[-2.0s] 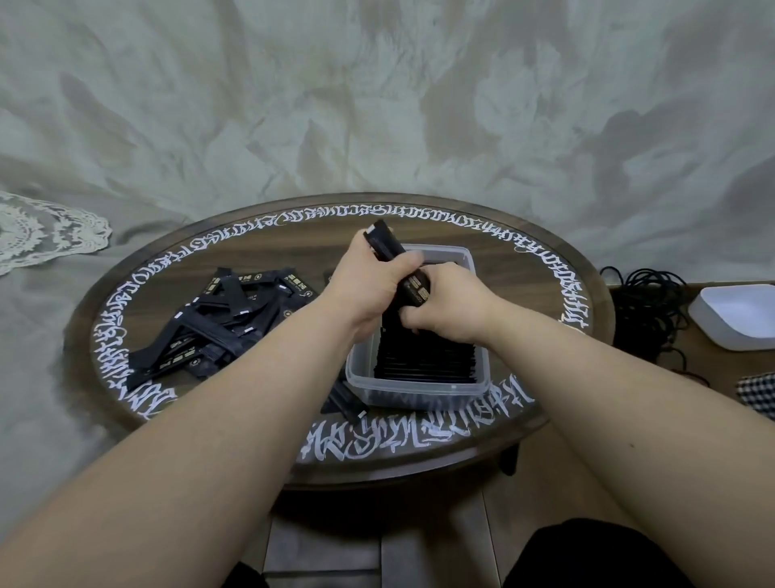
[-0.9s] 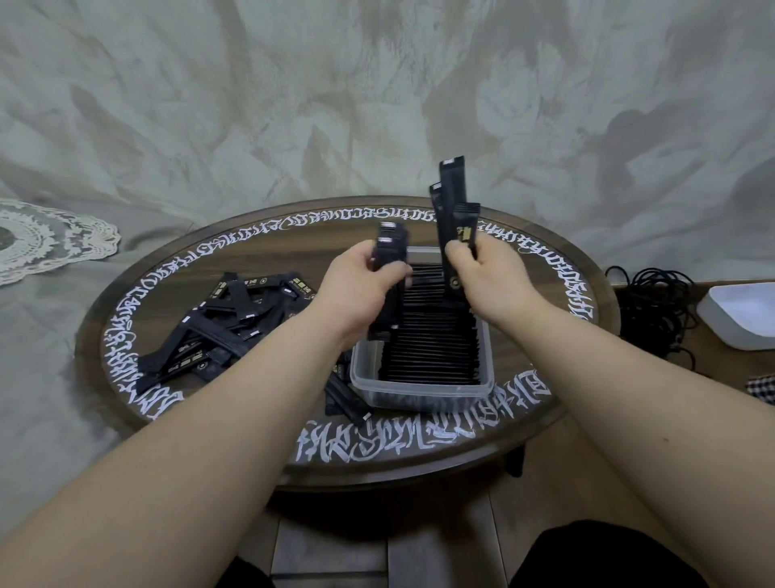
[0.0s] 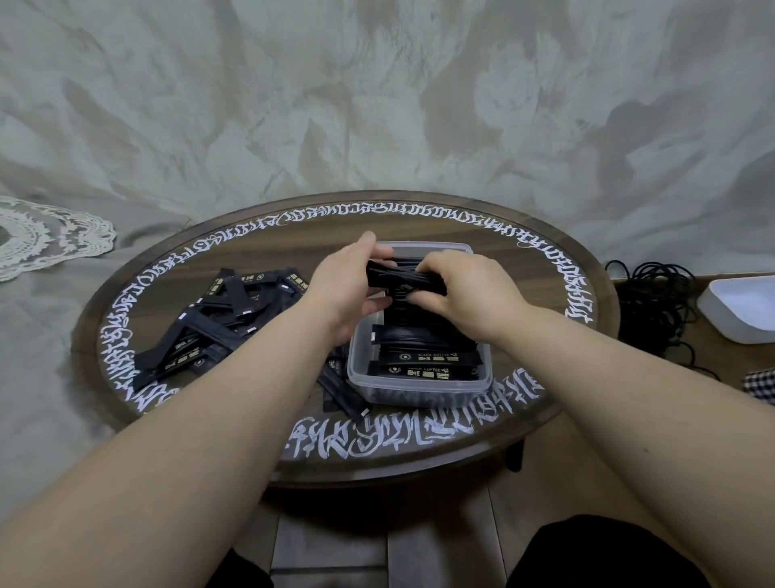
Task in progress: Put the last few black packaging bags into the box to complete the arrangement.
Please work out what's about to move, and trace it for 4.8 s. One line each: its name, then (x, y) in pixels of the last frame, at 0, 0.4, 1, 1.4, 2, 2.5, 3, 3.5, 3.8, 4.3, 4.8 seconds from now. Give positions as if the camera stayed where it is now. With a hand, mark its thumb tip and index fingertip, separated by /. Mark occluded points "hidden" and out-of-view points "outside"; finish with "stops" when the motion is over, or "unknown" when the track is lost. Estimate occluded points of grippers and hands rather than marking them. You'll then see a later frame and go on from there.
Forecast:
bunch of black stick packets: (404, 279) (406, 275) (404, 271) (404, 266) (417, 266) (344, 271) (321, 260) (309, 261) (304, 271) (299, 264) (307, 269)
left hand: (374, 234)/(396, 254) (402, 258)/(392, 271) (387, 247)/(386, 259) (381, 251)/(390, 255) (369, 264)/(367, 256) (291, 306)/(291, 279) (276, 218)/(290, 259) (281, 238)/(284, 257) (269, 252)/(272, 267) (258, 241)/(266, 268) (275, 237)/(284, 274)
right hand: (405, 289)/(416, 274) (399, 287)/(414, 266) (399, 288)/(403, 244) (416, 276)/(410, 231) (438, 278)/(428, 250) (364, 276)/(353, 248) (343, 269)/(329, 236) (325, 274)/(314, 239) (316, 281)/(311, 238) (304, 277)/(304, 232) (331, 243)/(337, 262)

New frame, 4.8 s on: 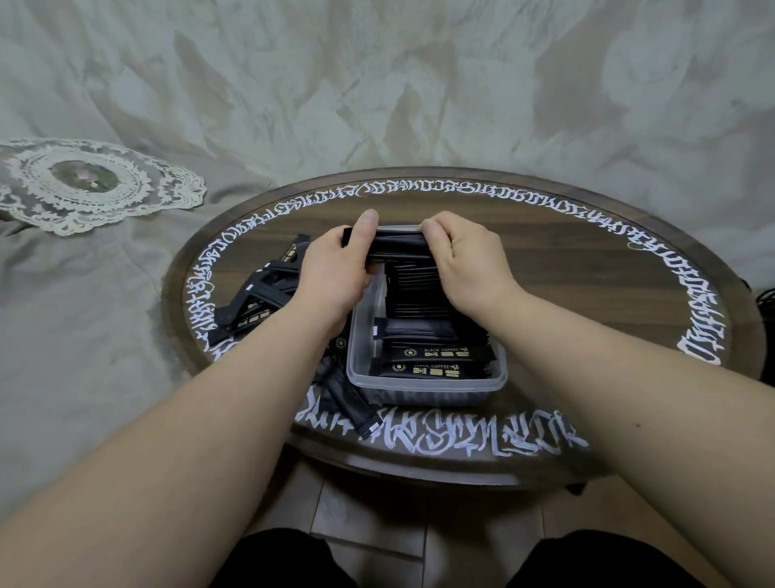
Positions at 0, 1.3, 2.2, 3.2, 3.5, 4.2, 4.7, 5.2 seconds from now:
bunch of black stick packets: (397, 245) (441, 247) (453, 255) (448, 284) (442, 280) stops
left hand: (370, 206)/(374, 247) (427, 223)/(427, 244) (381, 288)/(410, 300) (386, 292)/(409, 292) (389, 291)/(410, 288) (397, 292)/(408, 297) (402, 292)/(408, 294) (402, 291)/(408, 291)
right hand: (427, 219)/(427, 241) (458, 219)/(458, 237) (478, 268)/(464, 240) (474, 274)/(452, 260) (475, 267)/(453, 256) (468, 269)/(446, 259) (460, 278)/(440, 260) (461, 272)/(443, 254)

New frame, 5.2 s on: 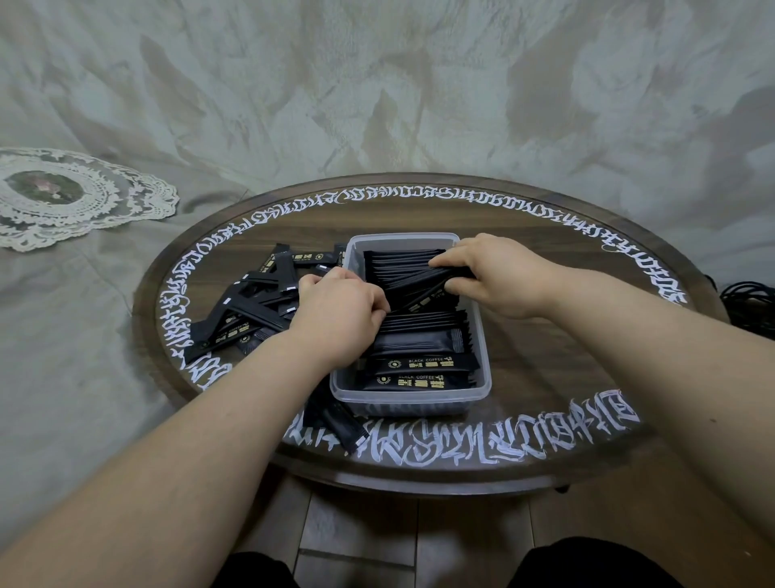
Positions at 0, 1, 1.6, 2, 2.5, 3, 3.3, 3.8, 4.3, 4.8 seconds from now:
left hand: (384, 300)/(390, 300) (381, 297)/(384, 296) (377, 290)/(379, 282) (391, 287)/(379, 286) (385, 290)/(383, 292) (384, 288)/(383, 291) (382, 292)/(382, 298) (381, 278)/(386, 281) (379, 282)/(385, 283) (383, 279)/(393, 279)
right hand: (443, 280)/(425, 262) (432, 290)/(412, 275) (436, 296)/(434, 280) (437, 288)/(430, 279) (437, 295)/(445, 295) (439, 288)/(441, 297) (434, 295)/(439, 301) (446, 277)/(438, 276) (442, 284)/(435, 291) (441, 280)/(435, 279)

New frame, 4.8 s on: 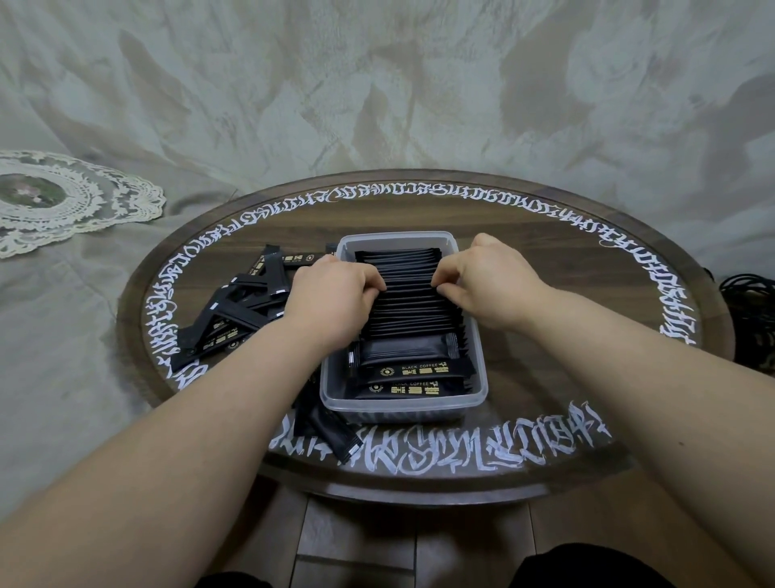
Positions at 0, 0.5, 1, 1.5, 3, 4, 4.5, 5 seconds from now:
clear plastic box: (402, 324) (402, 324) (388, 322) (386, 312) (389, 330) stops
left hand: (375, 281)/(385, 280) (378, 290)/(392, 291) (320, 306)/(328, 294) (353, 318)/(358, 284) (419, 367)/(381, 274) (422, 366)/(395, 274) (418, 363)/(383, 268) (418, 358)/(368, 265)
right hand: (435, 280)/(428, 279) (436, 286)/(426, 286) (453, 308)/(443, 310) (391, 351)/(385, 342) (415, 326)/(413, 269) (417, 327)/(404, 276) (408, 335)/(402, 265) (398, 340)/(399, 272)

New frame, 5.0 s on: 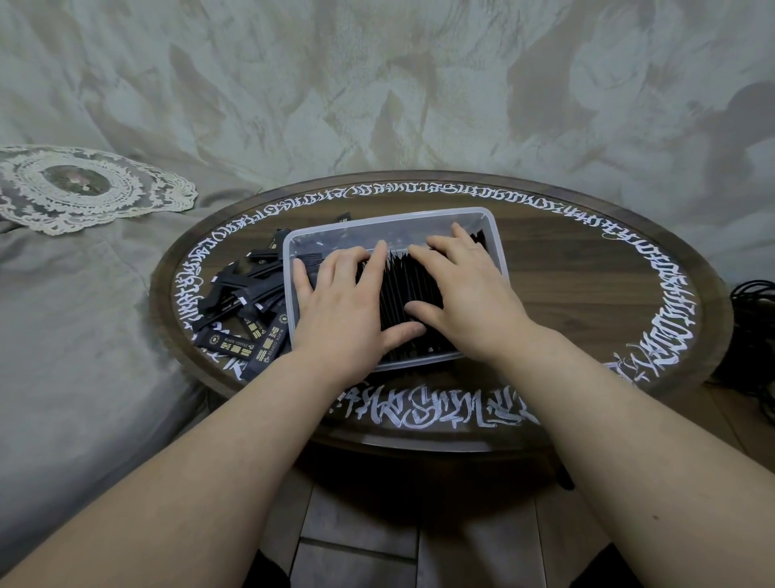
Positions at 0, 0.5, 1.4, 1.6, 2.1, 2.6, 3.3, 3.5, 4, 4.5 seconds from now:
left hand: (423, 318)/(380, 233) (398, 291)/(385, 231) (419, 312)/(402, 243) (422, 318)/(403, 243) (431, 332)/(402, 240) (429, 334)/(404, 241) (413, 306)/(382, 241) (401, 307)/(384, 247) (403, 299)/(399, 240) (422, 320)/(399, 241)
right hand: (405, 301)/(408, 240) (407, 310)/(414, 250) (421, 325)/(426, 279) (427, 324)/(442, 303) (427, 328)/(426, 259) (424, 323)/(416, 258) (430, 309)/(430, 268) (412, 305)/(419, 253) (420, 318)/(413, 251) (431, 324)/(429, 263)

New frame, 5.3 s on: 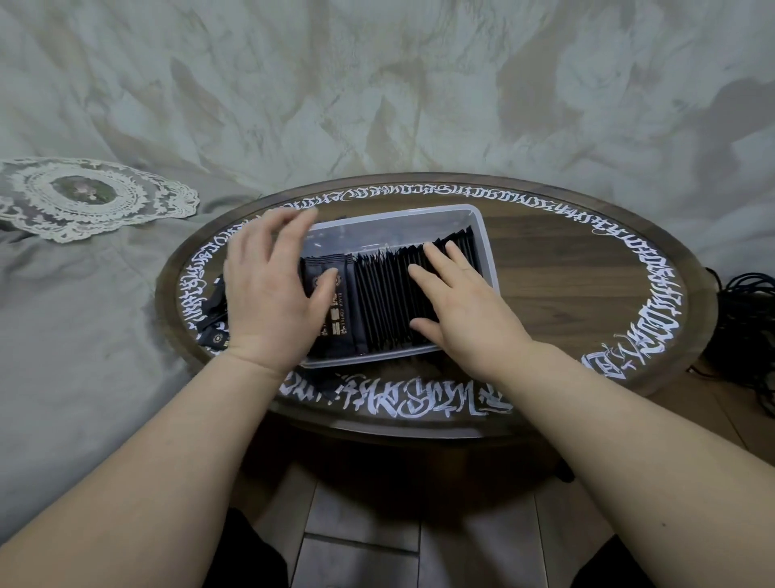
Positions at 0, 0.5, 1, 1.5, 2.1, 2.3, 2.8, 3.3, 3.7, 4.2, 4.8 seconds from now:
single black stick packet: (354, 303) (354, 303) (354, 303) (354, 303) (354, 303) (354, 303) (354, 303) (354, 303) (354, 303) (347, 299) (436, 275)
left hand: (327, 263)/(299, 207) (366, 309)/(292, 231) (356, 295)/(297, 237) (355, 296)/(296, 240) (357, 298)/(295, 241) (359, 297)/(298, 240) (360, 299)/(301, 243) (327, 275)/(302, 242) (337, 282)/(298, 239) (334, 284)/(306, 240) (349, 288)/(297, 240)
right hand: (412, 316)/(408, 258) (387, 326)/(389, 245) (369, 301)/(391, 240) (375, 290)/(422, 248) (383, 288)/(426, 238) (387, 278)/(440, 256) (376, 284)/(421, 247) (377, 278)/(403, 230) (346, 293)/(370, 287) (343, 303)/(359, 308) (438, 284)/(448, 296)

